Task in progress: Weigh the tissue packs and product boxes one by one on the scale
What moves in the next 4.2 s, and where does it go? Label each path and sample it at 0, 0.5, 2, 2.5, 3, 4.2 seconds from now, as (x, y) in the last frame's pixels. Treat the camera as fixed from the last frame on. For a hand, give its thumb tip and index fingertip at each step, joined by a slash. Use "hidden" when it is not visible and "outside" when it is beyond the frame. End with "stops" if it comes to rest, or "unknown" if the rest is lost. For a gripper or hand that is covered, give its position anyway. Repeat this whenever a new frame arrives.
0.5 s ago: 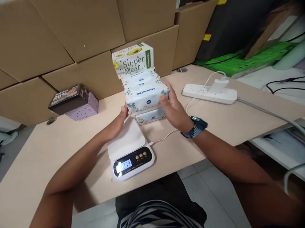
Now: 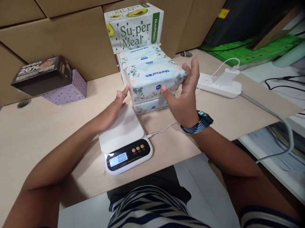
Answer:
light blue Manhua tissue pack: (156, 80) (165, 79) stops
black BUJI oat crisp box: (42, 76) (42, 76) (42, 76) outside (68, 106) (120, 134)
right hand: (161, 88)/(191, 52) (156, 101)/(189, 60) (47, 60)/(67, 50) unknown

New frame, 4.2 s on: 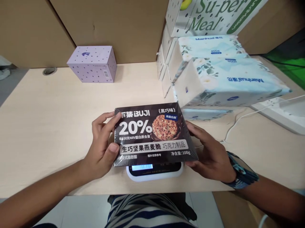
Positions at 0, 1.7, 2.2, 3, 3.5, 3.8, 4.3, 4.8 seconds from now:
left hand: (115, 145)/(120, 114) (94, 133)/(101, 107) (93, 135)/(100, 108) (106, 133)/(113, 108) (106, 135)/(108, 112) (107, 133)/(111, 108) stops

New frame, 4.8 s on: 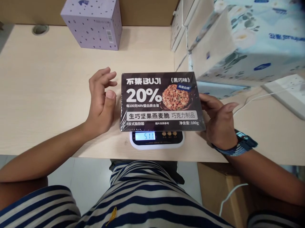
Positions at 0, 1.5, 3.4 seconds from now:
black BUJI oat crisp box: (161, 102) (255, 126) (230, 130)
purple dotted box: (93, 22) (93, 22) (93, 10)
left hand: (110, 102)/(115, 74) (239, 152)/(208, 94) (9, 6)/(39, 32)
right hand: (231, 101)/(187, 96) (302, 131)/outside unknown

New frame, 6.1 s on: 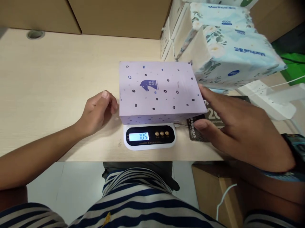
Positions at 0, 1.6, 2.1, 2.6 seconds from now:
purple dotted box: (161, 91) (163, 90) (156, 86) (297, 113)
left hand: (107, 89)/(114, 110) (101, 96)/(115, 114) (110, 139)/(139, 95) (304, 173)/(242, 94)

